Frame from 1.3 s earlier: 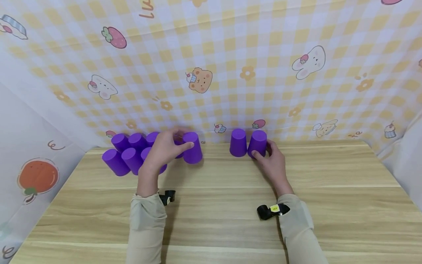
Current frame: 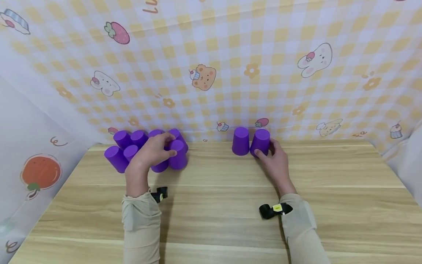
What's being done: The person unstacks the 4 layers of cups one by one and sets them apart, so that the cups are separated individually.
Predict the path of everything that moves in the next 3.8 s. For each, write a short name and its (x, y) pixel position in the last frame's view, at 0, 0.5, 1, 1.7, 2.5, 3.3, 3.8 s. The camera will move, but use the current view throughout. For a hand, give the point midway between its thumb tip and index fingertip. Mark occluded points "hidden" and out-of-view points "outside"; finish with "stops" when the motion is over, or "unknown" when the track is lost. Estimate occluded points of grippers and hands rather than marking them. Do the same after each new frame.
left hand: (172, 147) (168, 150) (167, 149) (173, 141) (215, 141) (229, 142) (238, 134)

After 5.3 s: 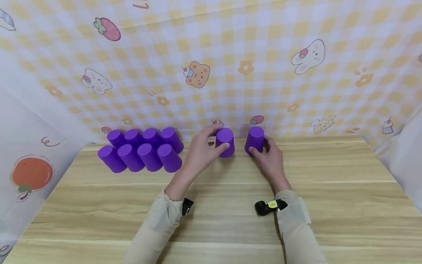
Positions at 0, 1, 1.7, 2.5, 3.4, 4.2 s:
purple plastic cup: (225, 142) (195, 140) (190, 140) stops
purple plastic cup: (255, 140) (255, 140) (255, 140) (255, 140) hidden (229, 144)
left hand: (223, 136) (192, 132) (186, 133) (186, 132) (179, 139) (151, 199)

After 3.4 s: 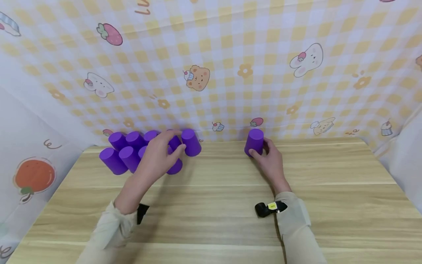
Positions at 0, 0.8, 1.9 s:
purple plastic cup: hidden (229, 146) (194, 156)
left hand: (180, 141) (152, 200) (158, 227)

